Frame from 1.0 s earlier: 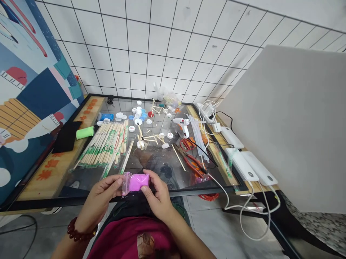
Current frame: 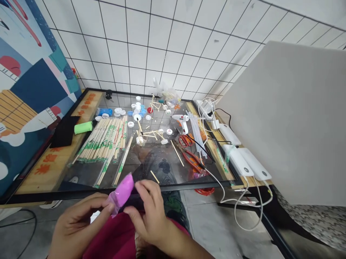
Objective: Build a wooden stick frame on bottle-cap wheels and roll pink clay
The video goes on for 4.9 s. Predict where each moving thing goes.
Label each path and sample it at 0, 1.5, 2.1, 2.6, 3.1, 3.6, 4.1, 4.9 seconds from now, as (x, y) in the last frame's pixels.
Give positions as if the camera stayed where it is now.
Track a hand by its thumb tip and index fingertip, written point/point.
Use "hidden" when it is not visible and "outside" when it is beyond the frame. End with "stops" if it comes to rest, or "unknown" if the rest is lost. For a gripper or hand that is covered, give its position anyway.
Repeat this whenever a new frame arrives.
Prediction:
plastic packet of pink clay: (122, 192) (138, 181) (139, 184) (142, 188) (138, 190) (140, 196) (164, 168) (161, 169)
left hand: (115, 208)/(114, 207) (134, 198)/(139, 203) (133, 196)/(137, 198) (135, 196)/(137, 199) (137, 199)/(140, 205) (137, 198)/(148, 182) unknown
right hand: (127, 214)/(132, 187) (142, 199)/(138, 205) (150, 196)/(150, 204) (152, 202)/(150, 208) (149, 199)/(146, 199) (149, 197)/(152, 206) (173, 168)/(173, 177) (170, 164)/(174, 174)

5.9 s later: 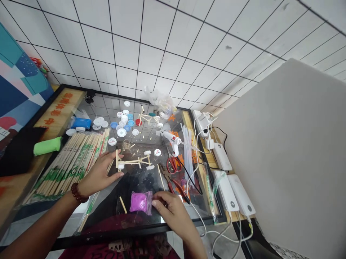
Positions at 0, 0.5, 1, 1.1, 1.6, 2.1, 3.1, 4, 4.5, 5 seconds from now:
plastic packet of pink clay: (141, 202) (148, 201) stops
right hand: (153, 198)/(154, 205) (145, 167)/(144, 164) (146, 162)/(142, 161) (146, 162)/(142, 161) (146, 163)/(143, 162) (144, 163)/(144, 161) (155, 160)/(156, 157) (145, 170)/(151, 157) (146, 169)/(149, 159) (145, 167)/(149, 159)

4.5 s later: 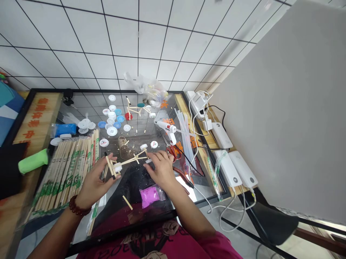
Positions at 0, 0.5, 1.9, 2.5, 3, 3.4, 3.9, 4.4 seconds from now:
left hand: (118, 173)/(114, 155) (120, 174)/(115, 157) (119, 174)/(116, 160) (120, 174)/(116, 162) (120, 174)/(116, 161) (120, 173)/(115, 157) stops
right hand: (145, 164)/(146, 154) (143, 163)/(145, 153) (139, 159)/(138, 158) (139, 157)/(139, 159) (138, 157)/(140, 160) (138, 157)/(140, 159) (137, 158)/(137, 147) (139, 157)/(136, 151)

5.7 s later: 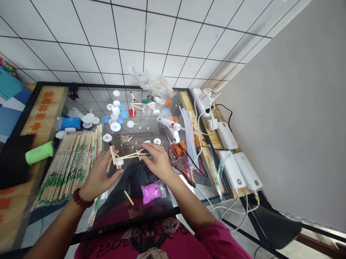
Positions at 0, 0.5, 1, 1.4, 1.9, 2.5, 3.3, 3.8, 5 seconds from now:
plastic packet of pink clay: (152, 191) (152, 191) (149, 199) (150, 210) (135, 209) (147, 215) outside (133, 225) (134, 206)
short wooden stick: (129, 198) (129, 198) (129, 198) (129, 198) (129, 198) (129, 198) (129, 198) (152, 181) (163, 172)
right hand: (140, 156)/(139, 146) (155, 159)/(153, 151) (149, 200)/(149, 186) (149, 202)/(148, 201) (142, 214)/(138, 208) (143, 207)/(143, 209) (137, 200)/(138, 201) (143, 194)/(145, 197) (143, 212)/(145, 221)

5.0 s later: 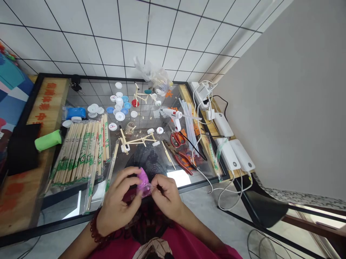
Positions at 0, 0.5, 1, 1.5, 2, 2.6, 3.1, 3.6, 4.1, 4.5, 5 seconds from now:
plastic packet of pink clay: (143, 183) (150, 184) (150, 185) (151, 188) (150, 182) (147, 179) (149, 181) (147, 180) (150, 183) (143, 183) (141, 175)
larger lump of pink clay: hidden hidden hidden hidden hidden hidden hidden hidden hidden (155, 175) (186, 175)
left hand: (139, 191)/(141, 183) (144, 186)/(149, 176) (144, 188)/(150, 188) (140, 189)/(153, 184) (140, 188)/(150, 178) (141, 183)/(149, 174) (139, 185)/(147, 173) (144, 185)/(146, 176) (137, 187)/(142, 192) (148, 187)/(145, 189) (141, 179)/(142, 176)
right hand: (152, 188)/(155, 194) (155, 187)/(157, 187) (140, 201)/(139, 183) (144, 196)/(140, 188) (143, 191)/(144, 176) (145, 196)/(148, 170) (141, 193)/(145, 175) (148, 183)/(144, 175) (147, 195)/(142, 174) (159, 176)/(152, 171) (192, 165)/(172, 166)

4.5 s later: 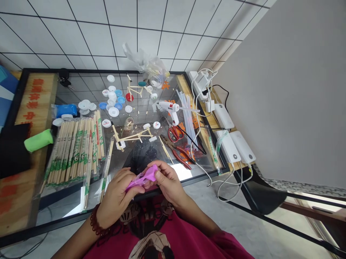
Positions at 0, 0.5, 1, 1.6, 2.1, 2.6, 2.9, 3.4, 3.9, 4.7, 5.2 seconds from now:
plastic packet of pink clay: (135, 183) (134, 174) (129, 178) (128, 174) (128, 174) (128, 174) (128, 174) (128, 174) (128, 174) (128, 174) (131, 176)
larger lump of pink clay: (151, 173) (183, 171) (150, 176) (140, 189) (139, 189) (139, 191) (137, 185) (140, 196) (192, 164) (157, 180) (158, 182)
small piece of pink clay: hidden hidden hidden hidden hidden hidden hidden hidden (127, 215) (126, 187) (167, 165)
left hand: (144, 185)/(141, 187) (137, 177)/(139, 173) (132, 181)/(132, 166) (137, 189)/(141, 181) (134, 196)/(136, 198) (134, 189)/(131, 190) (140, 197)/(135, 170) (135, 194)/(138, 200) (130, 207)/(133, 221) (102, 181)/(130, 163) (127, 188)/(134, 179)
right hand: (155, 173)/(148, 168) (189, 161)/(169, 162) (151, 184)/(149, 167) (137, 201)/(136, 181) (136, 204)/(132, 195) (142, 195)/(137, 184) (143, 191)/(136, 179) (135, 207)/(133, 184) (186, 169)/(183, 161) (144, 189)/(144, 172) (171, 168)/(167, 159)

